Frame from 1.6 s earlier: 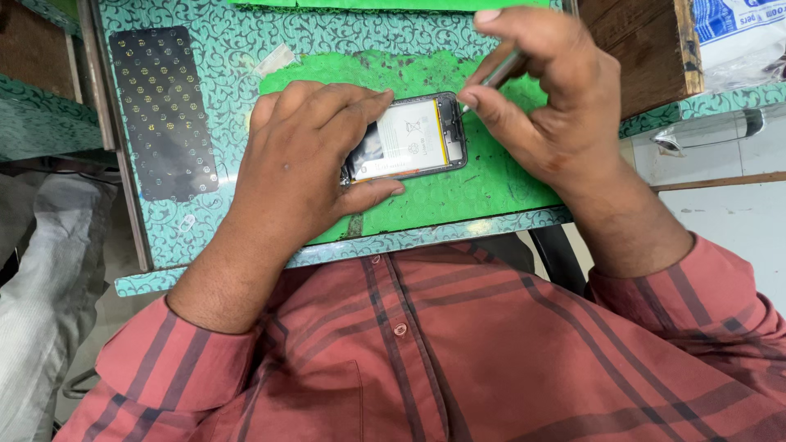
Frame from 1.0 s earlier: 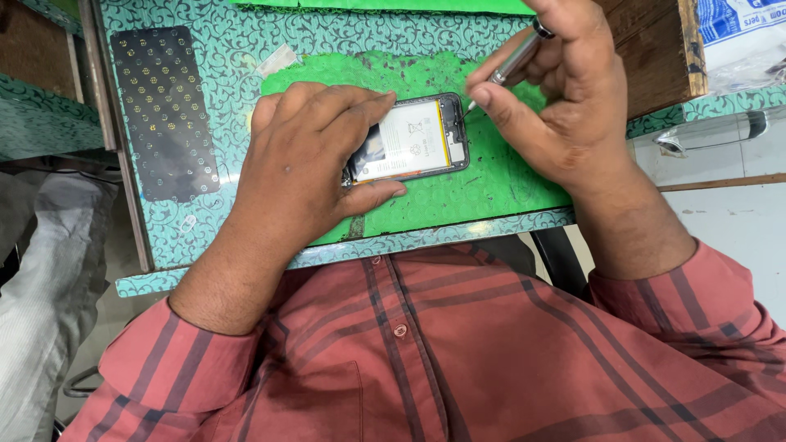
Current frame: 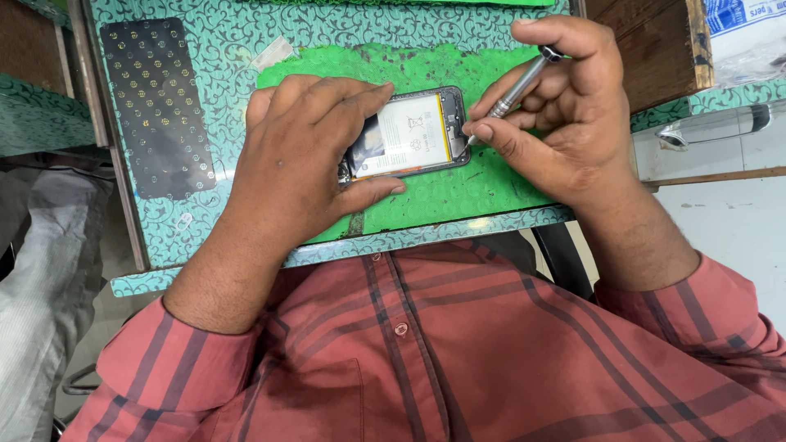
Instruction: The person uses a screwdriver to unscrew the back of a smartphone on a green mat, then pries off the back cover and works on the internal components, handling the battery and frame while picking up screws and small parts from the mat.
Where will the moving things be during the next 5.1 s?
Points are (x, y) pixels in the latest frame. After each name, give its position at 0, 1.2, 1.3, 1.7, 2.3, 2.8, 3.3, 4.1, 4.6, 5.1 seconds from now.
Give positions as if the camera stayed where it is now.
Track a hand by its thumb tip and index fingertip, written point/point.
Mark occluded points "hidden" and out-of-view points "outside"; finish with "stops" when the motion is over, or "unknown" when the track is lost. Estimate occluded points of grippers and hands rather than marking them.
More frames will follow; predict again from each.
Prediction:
silver precision screwdriver: (515, 96) (504, 122) (508, 125) (499, 134) (523, 93) (537, 90) (531, 109) (513, 121) (498, 146) (516, 126)
right hand: (485, 126)/(532, 39) (486, 146)/(499, 97) (475, 142)/(504, 85) (493, 151)/(507, 94) (509, 118)/(556, 23) (511, 107)/(569, 22) (497, 130)/(552, 55) (496, 144)/(511, 97) (501, 157)/(510, 116) (484, 145)/(521, 77)

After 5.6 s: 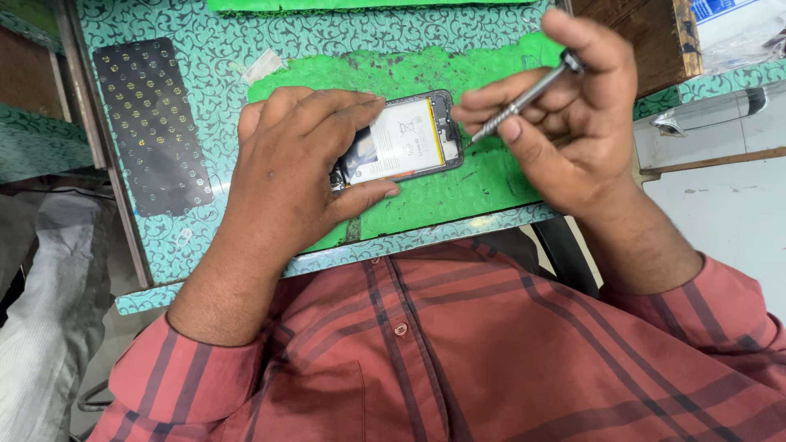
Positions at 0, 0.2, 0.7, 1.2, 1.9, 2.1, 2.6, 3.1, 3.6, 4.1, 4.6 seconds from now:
silver precision screwdriver: (522, 101) (531, 84) (539, 78) (536, 79) (483, 83) (494, 66) (497, 76) (514, 39) (508, 47) (526, 41) (538, 51)
left hand: (391, 197)/(380, 108) (390, 196)/(378, 108) (384, 199)/(380, 97) (384, 198)/(380, 100) (384, 199)/(380, 102) (389, 200)/(382, 99) (386, 199)/(380, 102) (386, 198)/(380, 101) (389, 200)/(379, 93) (365, 208)/(336, 63) (384, 214)/(378, 104)
right hand: (504, 124)/(556, 29) (508, 106)/(570, 13) (514, 90)/(579, 25) (506, 93)/(572, 44) (464, 96)/(466, 38) (455, 91)/(484, 12) (464, 93)/(503, 5) (511, 52)/outside (495, 69)/(544, 0) (515, 55)/outside (535, 51)/outside

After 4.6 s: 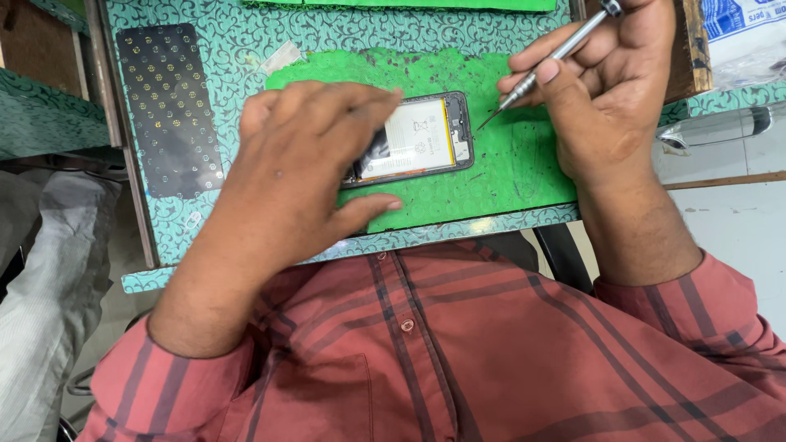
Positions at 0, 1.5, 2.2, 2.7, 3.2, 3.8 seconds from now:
silver precision screwdriver: (550, 60) (412, 52) (396, 75) (394, 47) (406, 44) (407, 43)
opened smartphone: (393, 140) (431, 135) stops
left hand: (390, 210)/(393, 101) (388, 201)/(322, 32) (390, 202)/(315, 27) (387, 199)/(288, 18) (389, 199)/(279, 17) (390, 201)/(286, 17)
right hand: (547, 60)/outside (412, 75)/(405, 6) (393, 85)/(376, 51) (399, 61)/(374, 12) (400, 68)/(384, 18) (395, 71)/outside

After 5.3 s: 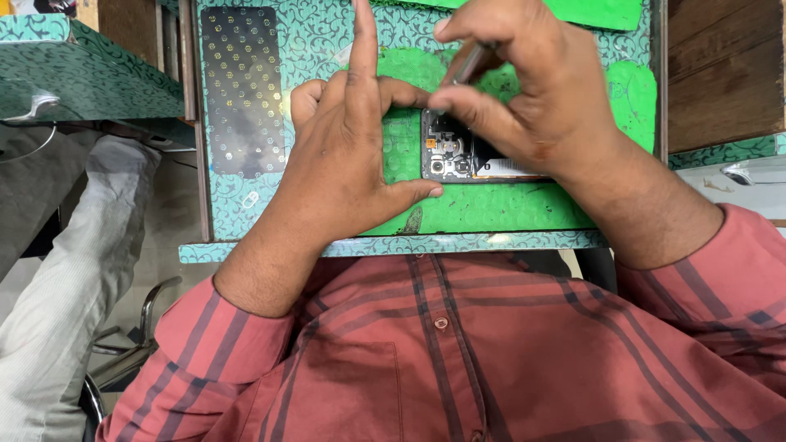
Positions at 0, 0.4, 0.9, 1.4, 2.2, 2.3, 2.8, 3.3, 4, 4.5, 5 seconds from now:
silver precision screwdriver: (467, 68) (450, 80) (464, 61) (462, 59) (461, 43) (453, 51) (457, 44) (448, 48) (456, 47) (459, 42) (472, 38)
left hand: (440, 196)/outside (441, 198)/outside (442, 194)/(360, 8) (440, 197)/(359, 9) (441, 195)/(367, 3) (441, 194)/(368, 7) (440, 194)/(362, 7) (440, 196)/(362, 8) (441, 196)/(363, 10) (433, 194)/(418, 96) (433, 197)/(427, 104)
right hand: (433, 96)/(445, 32) (443, 95)/(438, 36) (440, 88)/(449, 23) (431, 98)/(440, 13) (459, 71)/outside (454, 76)/(464, 3) (428, 60)/outside (438, 64)/(431, 1) (434, 70)/outside (440, 76)/(461, 15) (468, 66)/(466, 20)

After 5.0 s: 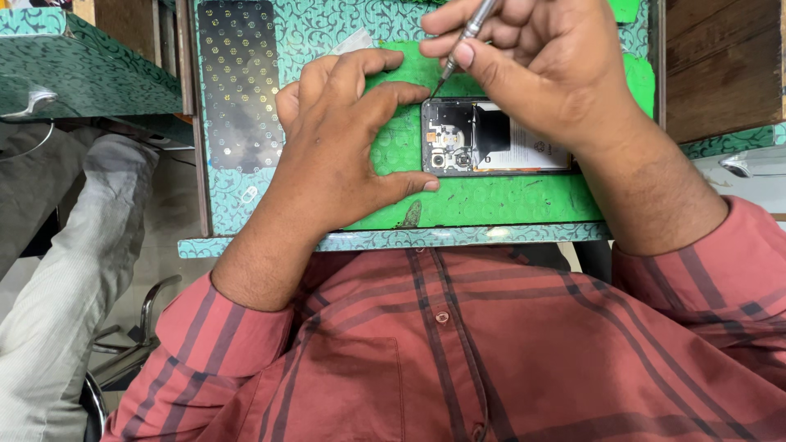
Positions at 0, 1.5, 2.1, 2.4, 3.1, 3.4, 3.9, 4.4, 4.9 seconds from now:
silver precision screwdriver: (470, 32) (450, 95) (451, 101) (452, 92) (472, 73) (456, 83) (449, 110) (439, 125) (450, 106)
opened smartphone: (502, 136) (501, 136) (501, 137) (502, 136) (495, 136) (491, 133) (492, 125) (496, 113) (497, 110)
left hand: (431, 192)/(425, 98) (429, 191)/(422, 100) (426, 191)/(421, 100) (427, 191)/(419, 101) (420, 180)/(415, 89) (414, 180)/(414, 84) (420, 175)/(413, 84) (411, 166)/(411, 77) (402, 109)/(409, 62)
right hand: (466, 60)/(463, 13) (437, 123)/(430, 63) (438, 131)/(428, 77) (438, 123)/(434, 56) (459, 106)/(463, 16) (440, 123)/(441, 41) (435, 135)/(437, 81) (417, 140)/(408, 93) (428, 128)/(416, 76)

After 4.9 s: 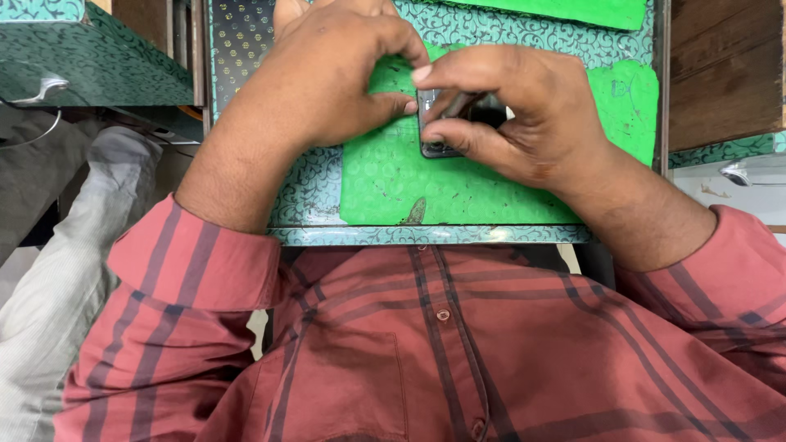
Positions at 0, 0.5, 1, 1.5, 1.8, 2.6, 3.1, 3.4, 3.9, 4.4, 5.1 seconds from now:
silver precision screwdriver: (457, 106) (458, 101) (453, 112) (461, 88) (475, 65) (505, 44) (507, 48) (519, 45) (511, 58) (507, 79) (473, 104)
left hand: (408, 109)/(417, 63) (407, 106)/(421, 63) (415, 111)/(421, 71) (416, 113)/(423, 65) (422, 118)/(425, 69) (425, 130)/(426, 113) (435, 133)/(419, 119) (410, 114)/(399, 99) (392, 112)/(386, 99) (390, 109)/(382, 93) (326, 48)/(330, 37)
right hand: (435, 127)/(425, 75) (429, 131)/(428, 66) (437, 135)/(436, 82) (437, 124)/(449, 46) (470, 92)/outside (483, 54)/(491, 41) (483, 59)/(490, 46) (493, 50)/(504, 46) (477, 82)/(502, 42) (487, 102)/(490, 21) (482, 113)/(469, 63)

